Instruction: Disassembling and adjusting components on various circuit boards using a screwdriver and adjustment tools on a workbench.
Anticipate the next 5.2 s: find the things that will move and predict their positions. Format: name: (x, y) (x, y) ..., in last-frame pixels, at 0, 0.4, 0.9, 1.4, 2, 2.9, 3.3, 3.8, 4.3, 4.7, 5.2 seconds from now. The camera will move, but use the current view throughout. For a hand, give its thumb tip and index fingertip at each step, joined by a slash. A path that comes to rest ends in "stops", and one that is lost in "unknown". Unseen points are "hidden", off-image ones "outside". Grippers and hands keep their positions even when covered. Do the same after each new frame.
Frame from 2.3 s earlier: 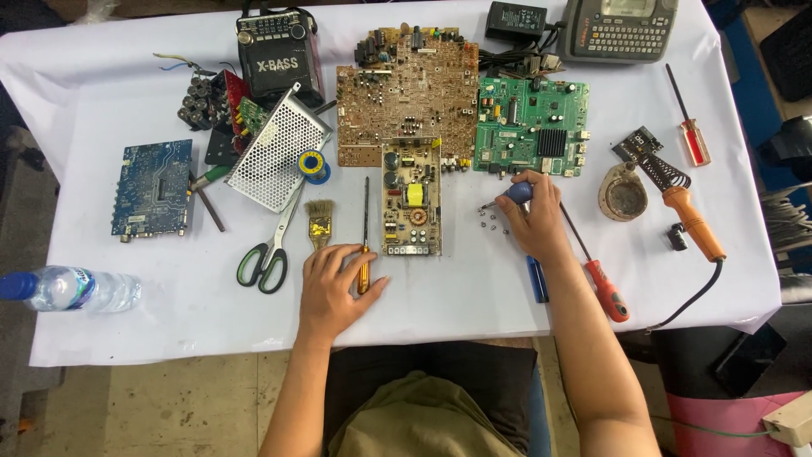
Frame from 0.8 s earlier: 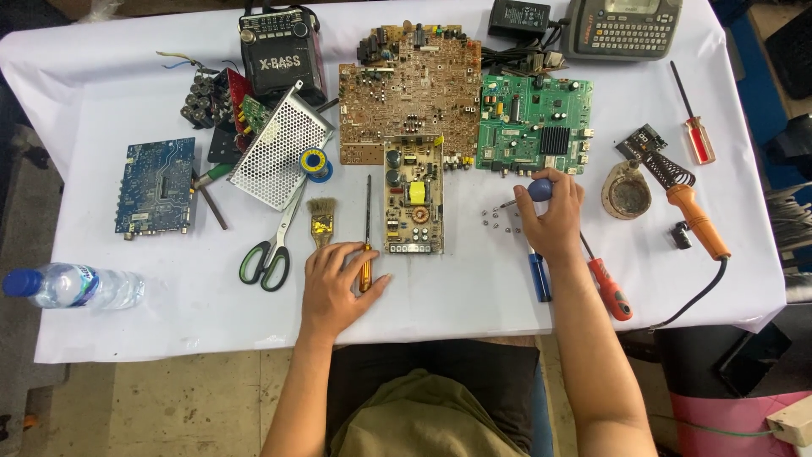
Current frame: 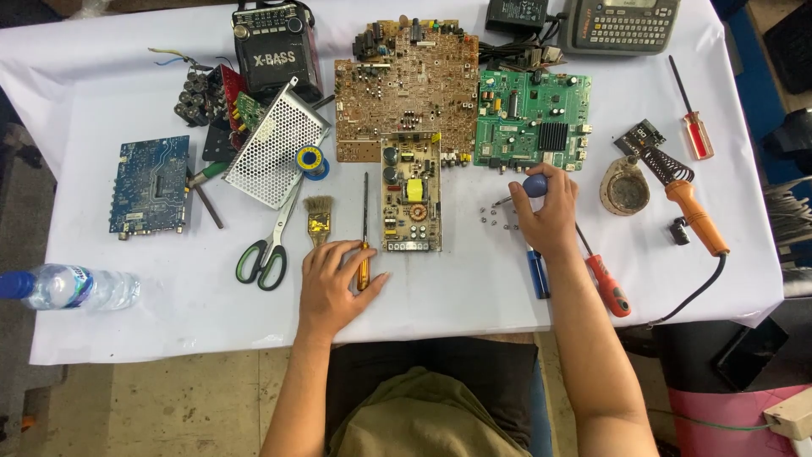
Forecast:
paintbrush with red-tipped wooden handle: (318, 230) (318, 230) (316, 242) (331, 234) (397, 236) (381, 234) (394, 235) (371, 237) (330, 241) (310, 241) (318, 249)
orange-handled screwdriver: (364, 240) (364, 240) (364, 240) (364, 240) (364, 240) (364, 240) (364, 240) (371, 233) (353, 241) (337, 238) (330, 237)
left hand: (385, 276)/(374, 253) (385, 276)/(374, 253) (333, 266)/(309, 249) (333, 248)/(312, 247) (405, 258)/(392, 239) (406, 263)/(376, 252) (411, 257)/(389, 252) (394, 258)/(368, 255) (348, 259)/(331, 262) (331, 257)/(317, 263) (345, 247)/(334, 258)

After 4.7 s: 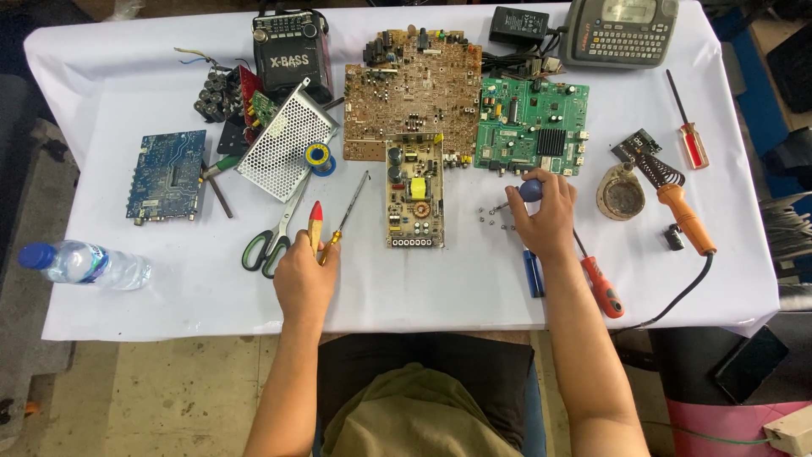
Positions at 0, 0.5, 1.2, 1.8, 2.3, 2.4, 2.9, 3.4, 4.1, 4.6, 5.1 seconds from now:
paintbrush with red-tipped wooden handle: (315, 231) (321, 237) (403, 230) (378, 243) stops
left hand: (334, 246)/(320, 252) (348, 235)/(336, 245) (425, 231)/(421, 223) (390, 234)/(383, 227) stops
right hand: (509, 190)/(528, 180) (512, 189)/(529, 181) (515, 190)/(532, 180) (518, 188)/(535, 182) (523, 188)/(537, 180) (522, 188)/(539, 179) (503, 195)/(522, 185) (505, 195)/(524, 185) (504, 195)/(523, 186) (502, 198)/(520, 187) (495, 203)/(514, 191)

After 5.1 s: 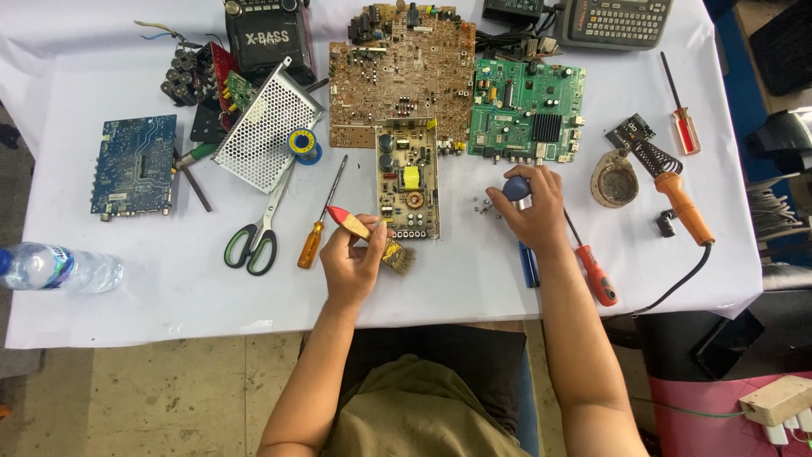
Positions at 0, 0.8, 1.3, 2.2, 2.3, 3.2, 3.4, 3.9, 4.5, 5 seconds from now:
blue-handled screwdriver: (514, 190) (513, 192) (515, 191) (448, 207) (443, 209) (429, 216) (429, 217) (423, 224) stops
paintbrush with red-tipped wooden handle: (369, 237) (370, 238) (411, 197) (376, 187) stops
left hand: (384, 227)/(379, 222) (383, 228)/(377, 221) (427, 201)/(426, 188) (393, 185)/(391, 175) stops
right hand: (490, 191)/(510, 178) (491, 192)/(509, 179) (494, 189)/(514, 177) (425, 203)/(438, 197) (421, 205)/(433, 199) (408, 214)/(417, 205) (409, 214)/(416, 206) (405, 221)/(412, 215) stops

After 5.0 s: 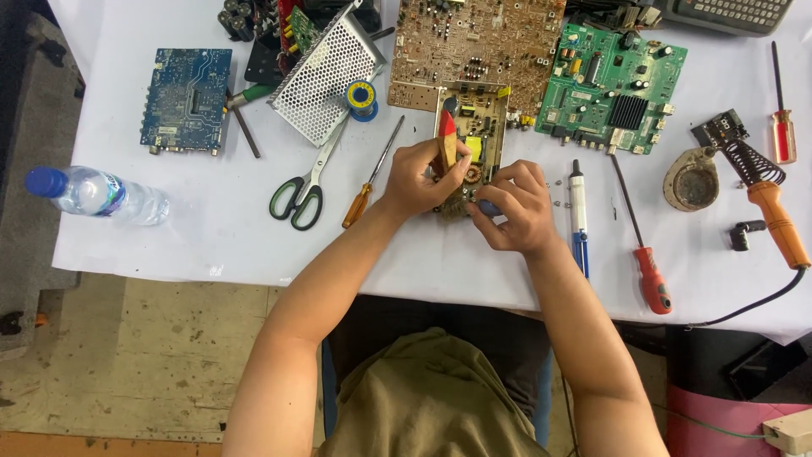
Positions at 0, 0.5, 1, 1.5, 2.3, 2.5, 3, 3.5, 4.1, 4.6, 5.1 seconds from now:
blue-handled screwdriver: (487, 206) (484, 203) (493, 208) (485, 208) (494, 207) (485, 206) (487, 211) (498, 211) (497, 199) (546, 182) (611, 188)
right hand: (471, 200)/(476, 194) (465, 204)/(469, 189) (479, 213)/(469, 199) (490, 212)/(472, 203) (475, 210)/(465, 205) (498, 210)/(467, 194) (498, 216)/(466, 209) (480, 218)/(470, 214) (491, 204)/(480, 190) (574, 170)/(554, 164) (600, 181)/(622, 171)

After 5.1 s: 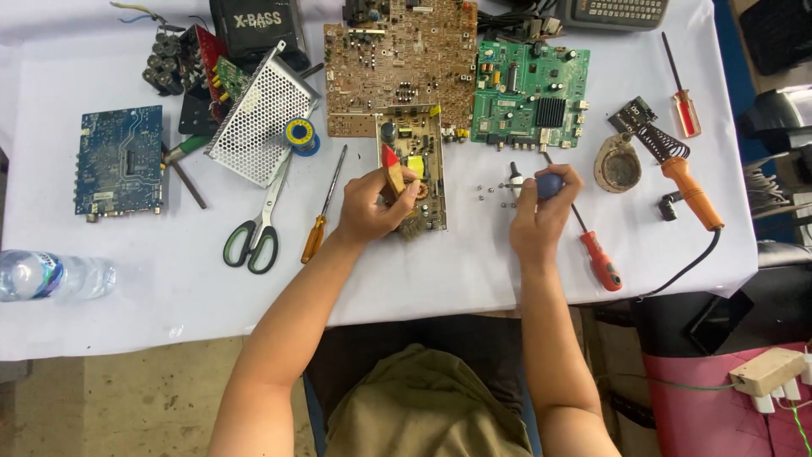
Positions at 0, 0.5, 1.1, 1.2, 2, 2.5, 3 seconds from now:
blue-handled screwdriver: (543, 185) (521, 185) (524, 182) (524, 182) (522, 178) (511, 158) (516, 154)
left hand: (417, 185)/(416, 177) (415, 181)/(414, 173) (414, 182)/(414, 176) (412, 180)/(413, 173) (408, 178)/(409, 174) stops
right hand: (533, 181)/(550, 169) (517, 180)/(526, 167) (511, 179)/(530, 167) (511, 178)/(532, 166) (509, 174)/(526, 162) (498, 158)/(514, 139) (502, 156)/(515, 136)

